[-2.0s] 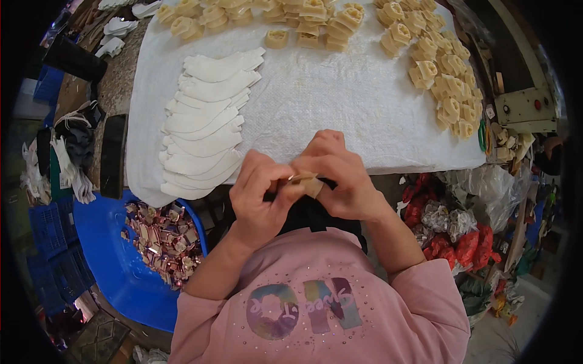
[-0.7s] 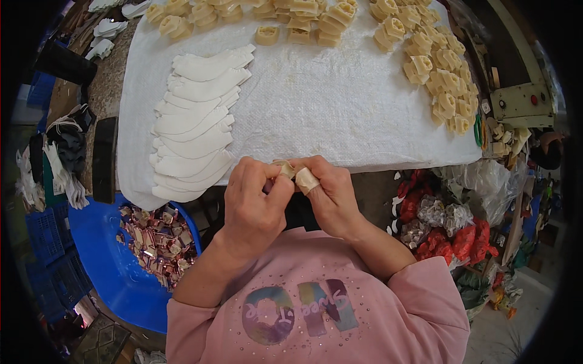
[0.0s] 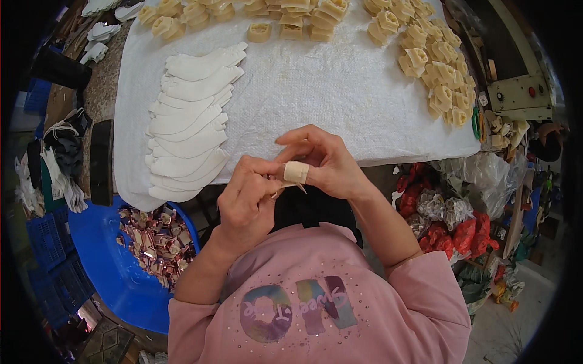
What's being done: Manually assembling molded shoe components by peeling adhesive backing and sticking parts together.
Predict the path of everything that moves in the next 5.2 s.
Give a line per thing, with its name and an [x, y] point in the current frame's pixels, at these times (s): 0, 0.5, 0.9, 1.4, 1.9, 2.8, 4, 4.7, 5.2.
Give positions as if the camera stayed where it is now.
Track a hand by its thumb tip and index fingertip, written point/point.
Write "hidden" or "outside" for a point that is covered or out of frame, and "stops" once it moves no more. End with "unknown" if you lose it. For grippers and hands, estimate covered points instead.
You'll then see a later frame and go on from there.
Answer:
beige heel block with metallic pink wrap: [283, 186] [282, 165] [286, 169] [298, 160] [290, 173] [287, 175] [291, 174] [284, 163] [278, 159]
left hand: [282, 182]/[275, 185] [284, 169]/[277, 161] [287, 172]/[275, 162] [292, 189]/[291, 170] [281, 172]/[283, 135] [273, 167]/[269, 131] [289, 179]/[286, 147] [297, 163]/[275, 150] [291, 154]/[265, 147]
right hand: [286, 173]/[276, 144] [288, 166]/[285, 153] [289, 165]/[294, 160] [303, 174]/[298, 136] [295, 172]/[290, 148] [292, 180]/[271, 154] [301, 149]/[298, 158] [297, 145]/[282, 143] [289, 145]/[277, 135]

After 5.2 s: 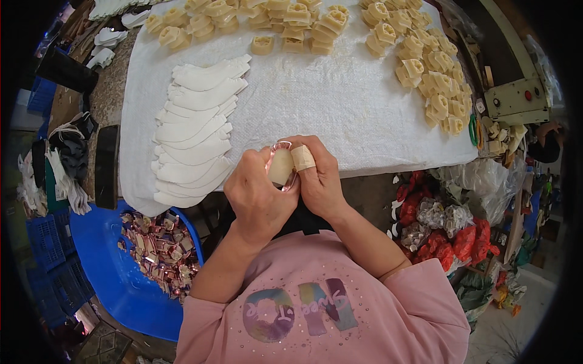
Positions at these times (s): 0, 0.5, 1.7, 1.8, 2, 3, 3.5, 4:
curved white-backed metallic pink strip: [210, 76] [210, 76] [210, 76] [210, 76] [202, 78] [228, 124] [308, 44] [275, 125]
left hand: [293, 162]/[269, 154] [285, 161]/[266, 151] [204, 150]/[201, 128] [205, 147]/[203, 125] [207, 128]/[207, 107] [252, 132]/[252, 110] [266, 121]/[284, 108] [258, 120]/[281, 112]
right hand: [292, 153]/[280, 143] [295, 147]/[277, 139] [253, 84]/[247, 68] [251, 82]/[243, 68] [228, 74]/[225, 67] [277, 132]/[263, 122] [327, 70]/[326, 54] [331, 50]/[344, 18]

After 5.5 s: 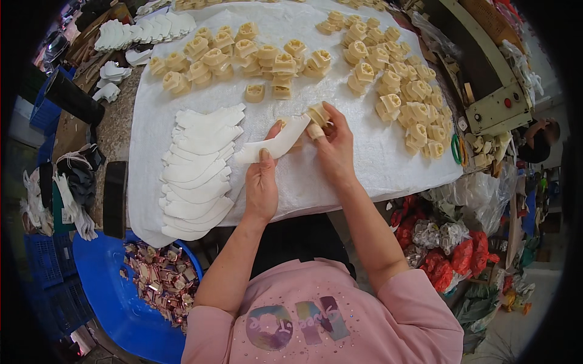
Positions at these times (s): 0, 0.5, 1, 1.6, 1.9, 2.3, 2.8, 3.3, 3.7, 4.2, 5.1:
curved white-backed metallic pink strip: [274, 146] [271, 148] [264, 152] [262, 178] [254, 191] [255, 202] [254, 207] [259, 205] [267, 206] [274, 216] [279, 203]
beige molded heel block: [319, 113] [315, 138] [338, 122] [348, 119] [306, 189] [283, 215] [276, 206] [271, 202] [274, 204] [278, 218] [265, 220]
beige molded heel block: hidden hidden [329, 133] [316, 149] stops
left hand: [263, 149]/[277, 127] [258, 147]/[276, 129] [250, 151]/[271, 138] [245, 175]/[271, 165] [243, 191]/[268, 180] [250, 205]/[271, 193] [251, 214]/[267, 192] [256, 208]/[259, 202] [263, 213]/[264, 196] [283, 215]/[271, 218] [262, 228]/[256, 228]
right hand: [307, 129]/[317, 108] [329, 155]/[317, 137] [338, 131]/[339, 114] [343, 140]/[342, 115] [308, 198]/[311, 169] [292, 212]/[292, 204] [288, 208]/[285, 198] [291, 215]/[286, 215] [290, 210]/[285, 208] [295, 224]/[284, 222] [297, 207]/[288, 199]

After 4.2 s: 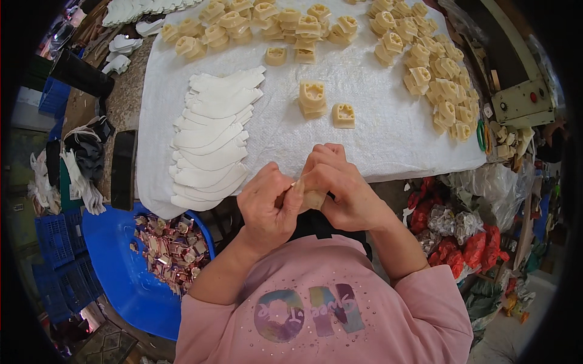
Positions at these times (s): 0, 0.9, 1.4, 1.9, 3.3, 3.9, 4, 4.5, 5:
curved white-backed metallic pink strip: [296, 185] [303, 170] [300, 178] [311, 198] [297, 183] [289, 181] [283, 176] stops
beige molded heel block: [300, 187] [286, 188] [305, 186] [306, 198] [299, 190] [293, 190] [292, 188] [304, 210] [290, 183]
left hand: [306, 184]/[292, 188] [282, 198]/[276, 197] [297, 198]/[298, 198] [293, 202]/[286, 203] [298, 187]/[289, 182] [287, 182]/[296, 150] [280, 182]/[289, 152] [289, 203]/[292, 158] [288, 179]/[282, 147]
right hand: [318, 195]/[306, 192] [322, 176]/[311, 168] [324, 184]/[303, 176] [311, 193]/[298, 170] [305, 190]/[304, 179] [296, 200]/[292, 161] [294, 192]/[293, 159] [289, 191]/[283, 189] [300, 189]/[279, 166]

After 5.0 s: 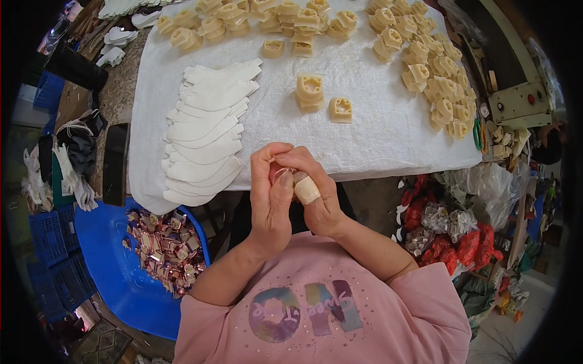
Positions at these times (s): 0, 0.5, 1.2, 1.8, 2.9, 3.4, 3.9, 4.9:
curved white-backed metallic pink strip: [278, 172] [275, 159] [284, 189] [300, 152] [150, 211] hidden hidden hidden
beige molded heel block: [287, 177] [276, 171] [289, 175] [298, 169] [151, 221] hidden hidden hidden
beige molded heel block: [341, 110] [341, 110] [341, 110] [341, 110] [341, 110] [341, 110] [341, 110] [350, 96]
curved white-backed metallic pink strip: [221, 76] [221, 76] [221, 76] [221, 76] [221, 76] [221, 76] [200, 124] [274, 145]
left hand: [285, 173]/[279, 140] [292, 201]/[257, 125] [298, 181]/[289, 154] [306, 172]/[288, 156] [160, 219]/[139, 213] [177, 178]/[162, 160] [221, 147]/[215, 127] [256, 149]/[271, 131]
right hand: [297, 184]/[276, 160] [283, 175]/[287, 154] [299, 162]/[300, 164] [310, 144]/[290, 147] [263, 136]/[251, 116] [254, 95]/[238, 81] [240, 118]/[224, 108] [356, 111]/[352, 89]

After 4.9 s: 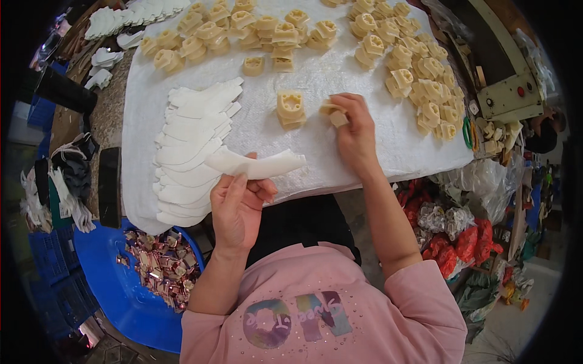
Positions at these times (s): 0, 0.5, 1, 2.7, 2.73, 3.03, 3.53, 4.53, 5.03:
beige molded heel block: [331, 108] [278, 191] [277, 194] [284, 197] [284, 197] [287, 196] [249, 184] [278, 197] [285, 194]
curved white-backed metallic pink strip: [256, 166] [242, 176] [243, 186] [279, 190] [279, 190] [286, 194] [269, 160] [288, 197] [299, 197]
left hand: [238, 172]/[252, 152] [242, 182]/[266, 163] [246, 192]/[270, 170] [283, 194]/[275, 190] [284, 192]/[275, 191] [284, 196]/[277, 196] [248, 195]/[245, 197] [275, 203]/[266, 209] [283, 201]/[276, 201]
right hand: [338, 122]/[332, 101] [288, 186]/[287, 175] [287, 188]/[286, 182] [297, 202]/[291, 198] [297, 202]/[290, 198] [297, 203]/[287, 198] [289, 197]/[288, 179] [295, 185]/[284, 172] [279, 187]/[270, 161]

